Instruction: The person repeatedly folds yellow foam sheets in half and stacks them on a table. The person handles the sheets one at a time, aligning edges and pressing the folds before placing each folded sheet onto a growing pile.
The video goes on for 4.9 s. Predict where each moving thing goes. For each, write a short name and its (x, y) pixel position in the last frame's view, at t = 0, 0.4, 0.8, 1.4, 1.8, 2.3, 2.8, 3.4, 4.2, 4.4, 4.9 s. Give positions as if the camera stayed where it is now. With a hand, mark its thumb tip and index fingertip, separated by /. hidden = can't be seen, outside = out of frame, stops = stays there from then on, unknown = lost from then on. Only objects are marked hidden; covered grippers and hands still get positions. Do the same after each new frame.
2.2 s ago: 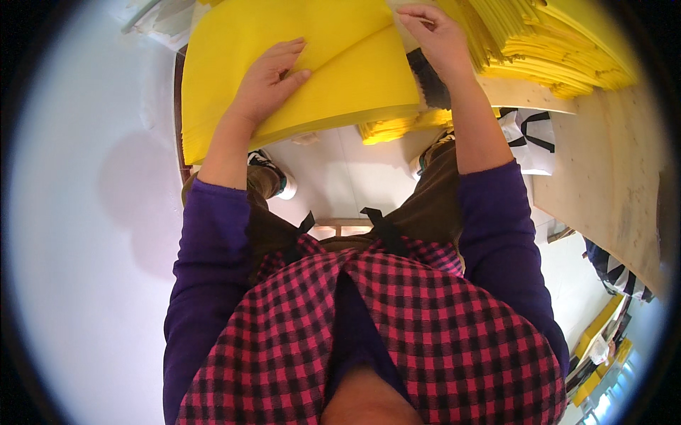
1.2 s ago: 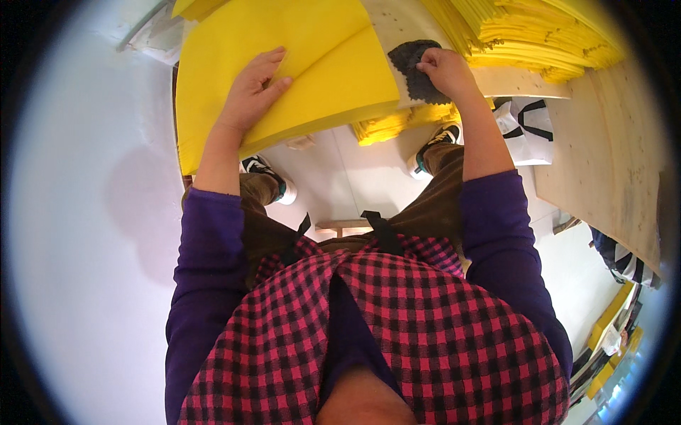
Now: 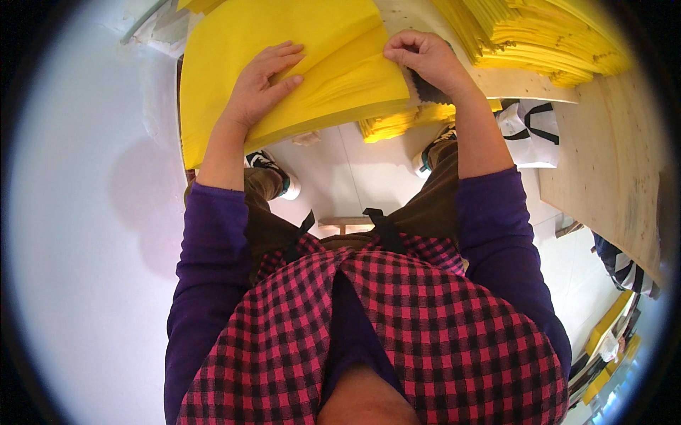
right hand: (387, 54)/(387, 54) (388, 52)/(387, 51) (375, 28)/(375, 27) (398, 65)/(395, 53) (395, 71)/(392, 65) (391, 56)/(392, 55) (379, 37)/(381, 36) (389, 42)/(390, 36) (385, 52)/(387, 52) (381, 49)/(384, 49) (369, 28)/(373, 26)

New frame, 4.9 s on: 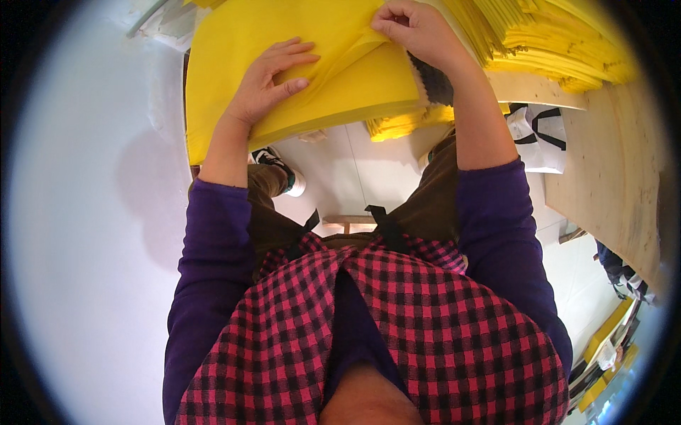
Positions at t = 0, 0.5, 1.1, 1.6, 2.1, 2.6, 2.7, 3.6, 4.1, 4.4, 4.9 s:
bunch of yellow sheets: (302, 48) (297, 51) (294, 56) (295, 53) (295, 54) (296, 53) (296, 53) (289, 54) stops
right hand: (379, 27)/(383, 25) (380, 5)/(382, 7) (407, 74)/(407, 69) (434, 65)/(446, 64) (441, 59)/(440, 52) (405, 76)/(406, 72) (405, 72)/(407, 70) (359, 2)/(366, 6) (412, 83)/(411, 71) (410, 67)/(411, 64) (382, 19)/(387, 17)

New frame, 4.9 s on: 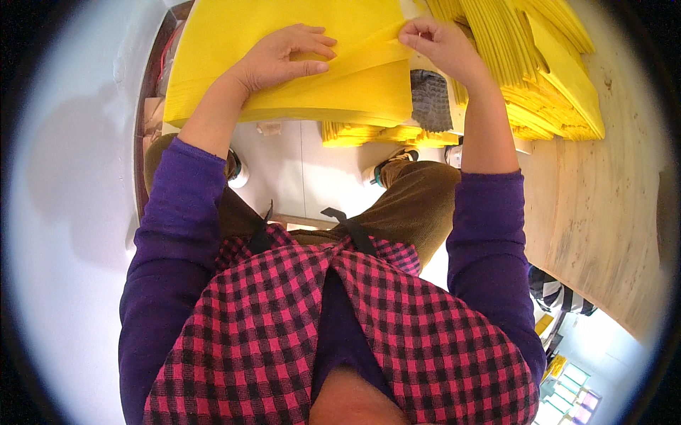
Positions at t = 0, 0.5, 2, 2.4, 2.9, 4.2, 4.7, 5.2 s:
right hand: (402, 41)/(404, 40) (411, 73)/(412, 63) (410, 91)/(410, 80) (402, 91)/(404, 90) (401, 48)/(404, 48) (386, 70)/(385, 57) (410, 103)/(413, 97) (412, 87)/(417, 88)

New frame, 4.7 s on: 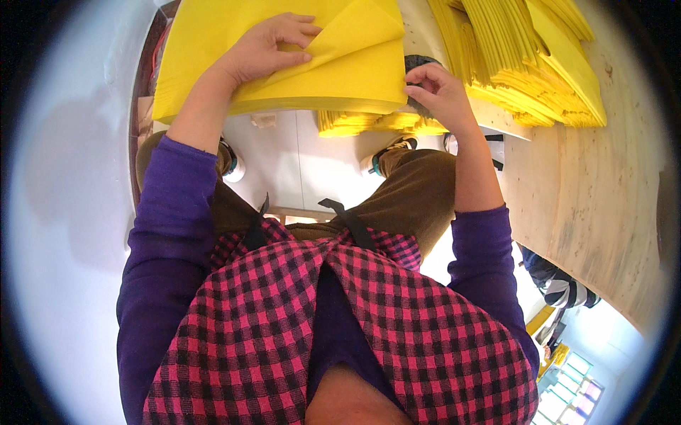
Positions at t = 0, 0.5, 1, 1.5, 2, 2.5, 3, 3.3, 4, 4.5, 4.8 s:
right hand: (406, 88)/(409, 83) (408, 72)/(413, 74) (425, 85)/(429, 84) (428, 79)/(431, 85) (398, 84)/(399, 75) (402, 59)/(404, 58) (391, 33)/(395, 37) (390, 21)/(386, 23) outside (403, 88)/(400, 76) (398, 78)/(400, 75)

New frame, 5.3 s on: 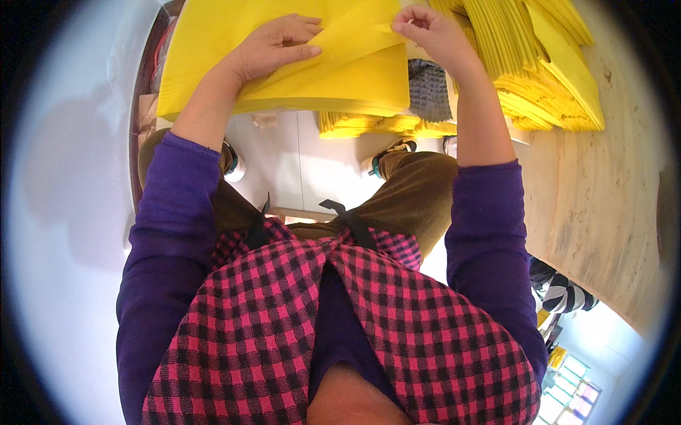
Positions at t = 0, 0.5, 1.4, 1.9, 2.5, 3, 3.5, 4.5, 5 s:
right hand: (394, 28)/(396, 29) (409, 36)/(412, 32) (399, 40)/(402, 38) (404, 35)/(406, 32) (402, 76)/(403, 74) (394, 22)/(396, 24) (413, 69)/(414, 62) (409, 65)/(409, 66) (410, 60)/(408, 63)

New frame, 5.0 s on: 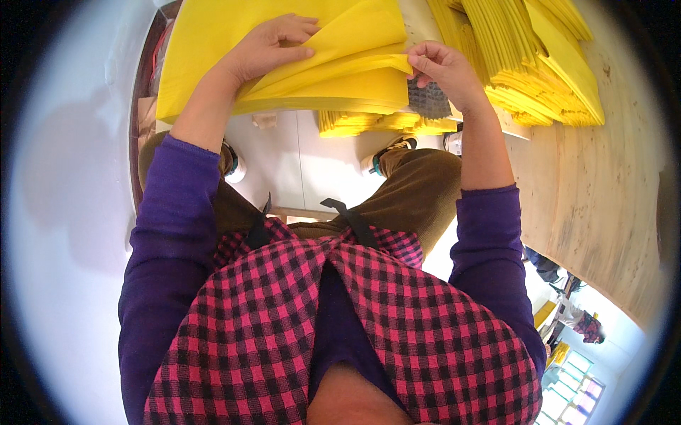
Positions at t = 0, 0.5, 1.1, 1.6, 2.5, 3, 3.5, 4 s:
right hand: (408, 57)/(406, 60) (411, 58)/(403, 55) (406, 61)/(404, 50) (406, 57)/(404, 46) (404, 51)/(399, 45) (404, 65)/(402, 47) (407, 65)/(408, 47) (405, 57)/(406, 42)

